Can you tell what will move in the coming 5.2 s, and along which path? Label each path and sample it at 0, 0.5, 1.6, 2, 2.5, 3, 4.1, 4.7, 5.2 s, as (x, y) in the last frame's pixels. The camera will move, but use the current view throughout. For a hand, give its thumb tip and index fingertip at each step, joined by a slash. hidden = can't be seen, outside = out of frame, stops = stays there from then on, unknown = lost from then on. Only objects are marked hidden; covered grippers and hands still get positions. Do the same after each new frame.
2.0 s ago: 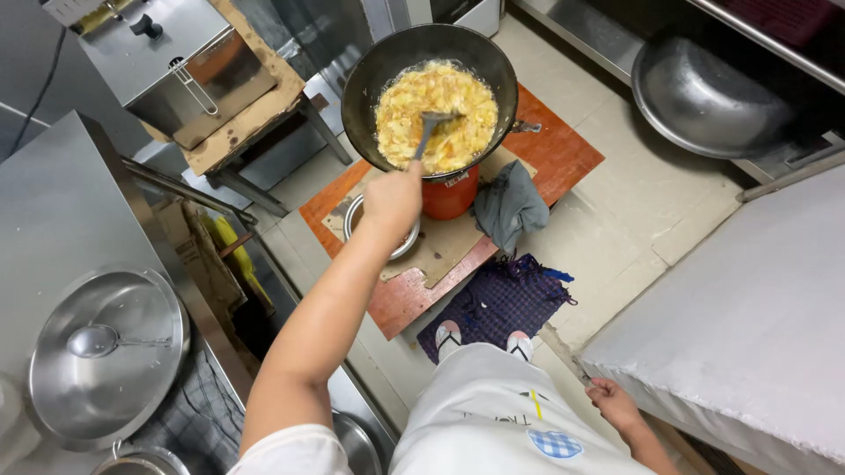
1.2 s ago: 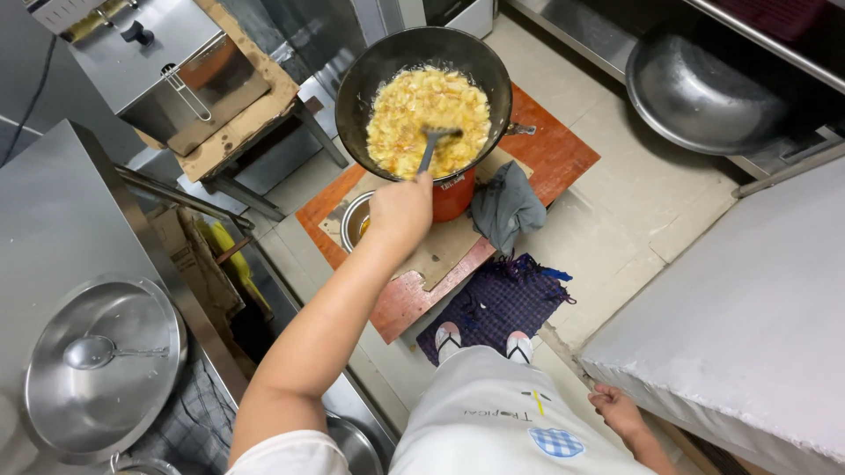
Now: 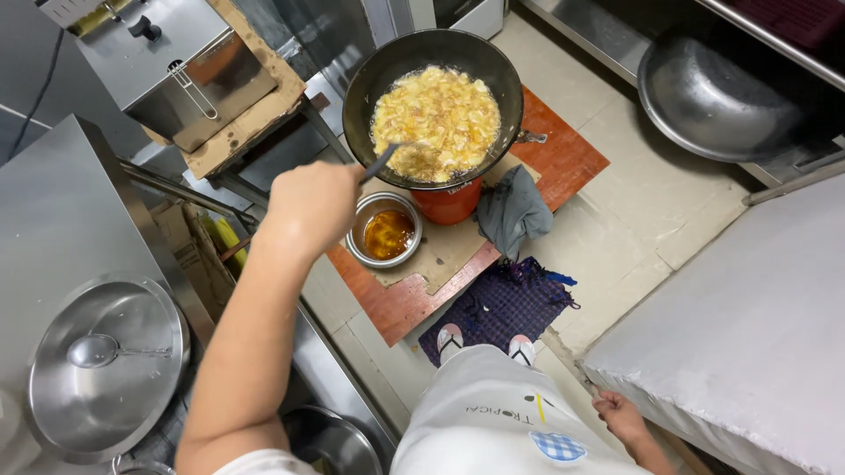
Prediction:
gray slotted spatula: (387, 154) (407, 163) (418, 140) (424, 141) (398, 138) (395, 129) (412, 146) (427, 146) (431, 146)
left hand: (335, 191)/(351, 197) (370, 215)/(386, 202) (395, 197)/(402, 182) (403, 200)/(405, 182) (379, 198)/(381, 183) (370, 191)/(373, 179) (400, 216)/(402, 191) (414, 214)/(417, 189) (408, 210)/(415, 190)
right hand: (592, 398)/(597, 391) (593, 396)/(597, 389) (586, 397)/(591, 391) (576, 389)/(580, 382) (519, 278)/(526, 269) (477, 186)/(476, 184) (468, 180)/(467, 179) (498, 211)/(492, 221) (580, 320)/(583, 308)

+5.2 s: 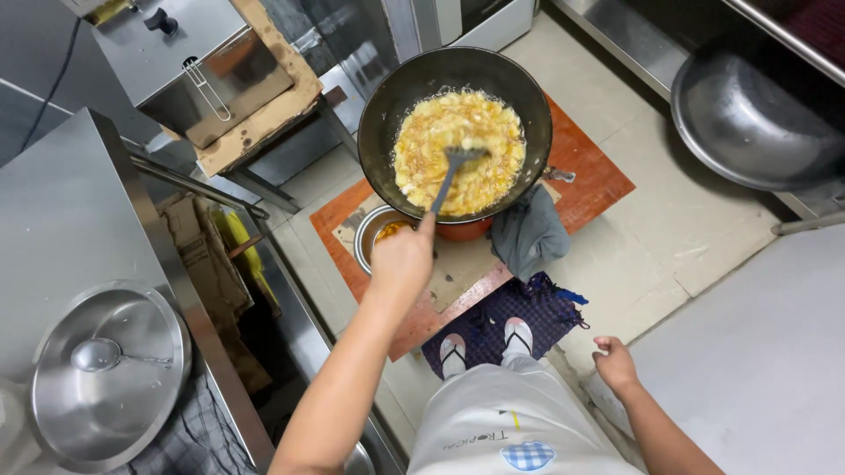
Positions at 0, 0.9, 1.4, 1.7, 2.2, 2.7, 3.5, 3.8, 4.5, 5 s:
gray slotted spatula: (449, 175) (442, 165) (426, 171) (456, 171) (427, 167) (398, 183) (429, 129) (431, 166) (417, 213) (446, 183)
left hand: (420, 241)/(429, 219) (404, 231)/(421, 198) (397, 243)/(408, 207) (426, 229)/(436, 203) (403, 237)/(416, 200) (347, 238)/(369, 227) (398, 190)/(410, 163) (384, 238)/(408, 200) (346, 271)/(395, 235) (405, 251)/(423, 211)
right hand: (591, 350)/(594, 337) (582, 391)/(579, 384) (585, 392)/(583, 385) (583, 397)/(580, 390) (586, 393)/(584, 385) (586, 392)/(584, 385) (594, 406)/(592, 399) (595, 402)/(593, 397) (588, 399)/(587, 393) (593, 405)/(588, 397)

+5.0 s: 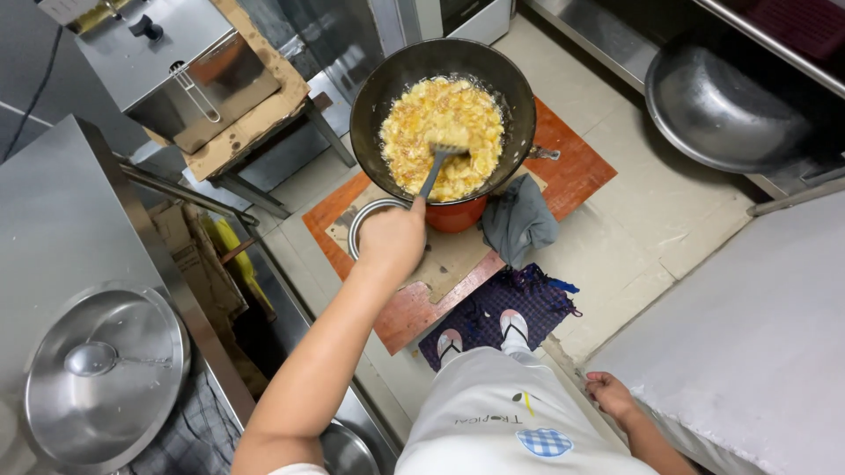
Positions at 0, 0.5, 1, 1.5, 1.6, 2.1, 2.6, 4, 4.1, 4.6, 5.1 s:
gray slotted spatula: (437, 165) (435, 154) (418, 152) (411, 168) (431, 181) (441, 172) (432, 156) (410, 194) (418, 175) (429, 113) (411, 181)
left hand: (400, 232)/(416, 194) (405, 221)/(417, 185) (394, 222)/(406, 188) (387, 236)/(401, 198) (402, 249)/(418, 218) (416, 237)/(426, 206) (411, 216)/(419, 190) (342, 248)/(389, 213) (354, 238)/(394, 201) (398, 177)/(413, 148) (357, 257)/(386, 218)
right hand: (589, 382)/(584, 376) (584, 375)/(581, 367) (584, 373)/(581, 364) (582, 370)/(581, 363) (583, 372)/(580, 366) (581, 373)/(578, 366) (574, 368)/(574, 363) (585, 374)/(582, 367) (586, 372)/(584, 365) stops

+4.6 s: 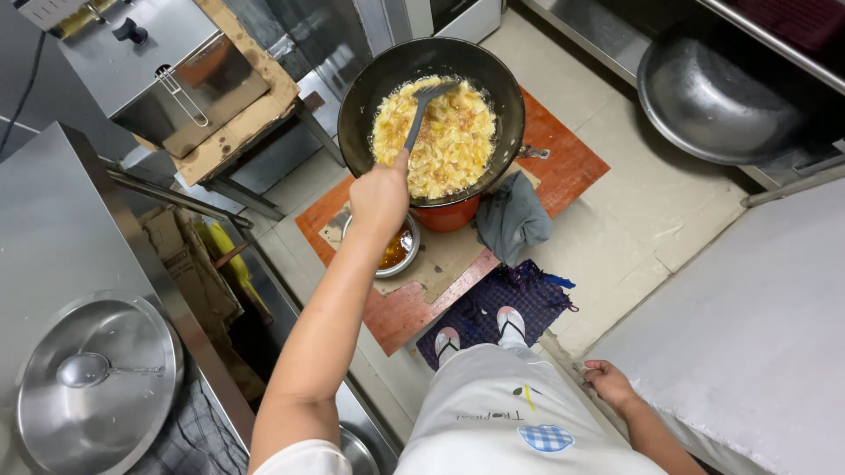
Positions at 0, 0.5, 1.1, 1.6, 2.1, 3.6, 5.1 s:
gray slotted spatula: (419, 113) (401, 183) (414, 172) (412, 155) (396, 163) (431, 184) (418, 148)
left hand: (389, 179)/(403, 150) (349, 262)/(377, 221) (364, 240)/(392, 202) (379, 221)/(396, 188) (369, 234)/(388, 195) (410, 247)/(417, 229) (406, 211)/(411, 184)

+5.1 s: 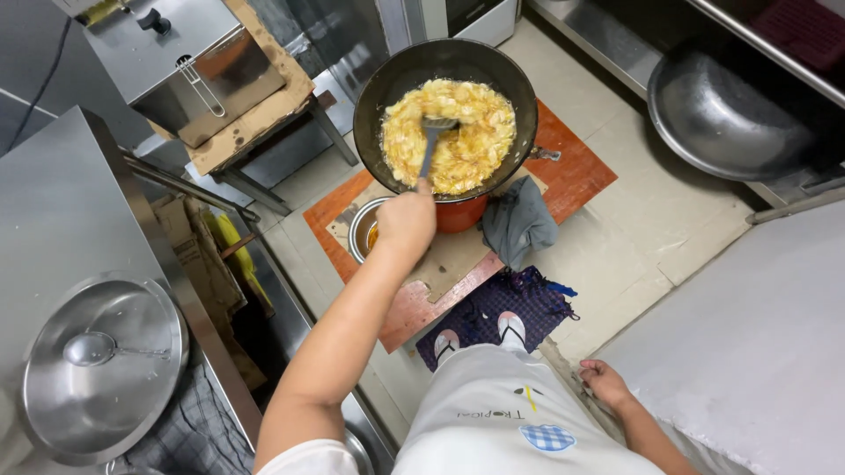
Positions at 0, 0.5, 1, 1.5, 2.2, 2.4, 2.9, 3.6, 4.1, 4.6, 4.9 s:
gray slotted spatula: (430, 142) (415, 152) (422, 170) (391, 156) (420, 114) (430, 120) (403, 184) (421, 158) (415, 160) (419, 172) (432, 145)
left hand: (416, 204)/(422, 178) (403, 222)/(412, 186) (416, 236)/(420, 208) (340, 213)/(365, 199) (390, 172)/(402, 147) (399, 183)/(413, 153) (346, 243)/(379, 212) (378, 226)/(402, 189) (398, 224)/(403, 201) (400, 233)/(409, 211) (406, 218)/(418, 183)

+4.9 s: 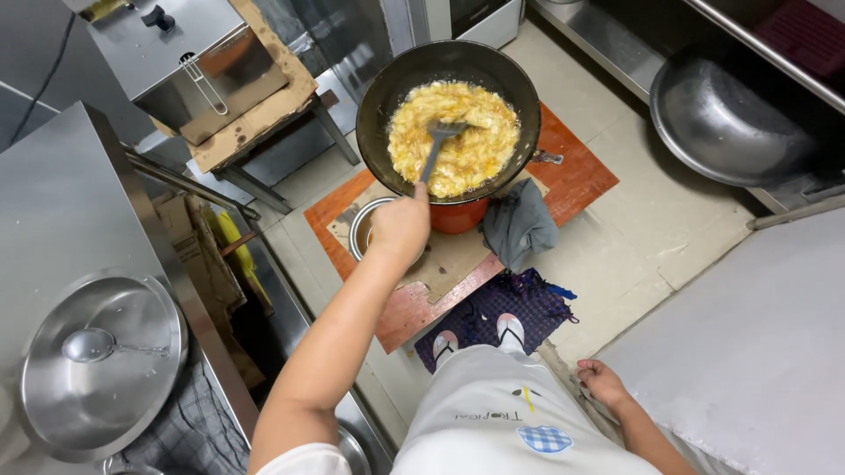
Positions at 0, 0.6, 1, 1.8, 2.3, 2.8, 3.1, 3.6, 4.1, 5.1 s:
gray slotted spatula: (436, 146) (430, 177) (423, 176) (415, 165) (417, 177) (444, 176) (399, 150) (413, 174) (429, 104) (410, 200)
left hand: (408, 219)/(421, 184) (413, 244)/(416, 220) (410, 237)/(412, 223) (402, 227)/(405, 204) (408, 245)/(405, 222) (418, 240)/(432, 209) (379, 197)/(382, 182) (354, 225)/(376, 208) (403, 159)/(412, 140) (361, 235)/(384, 221)

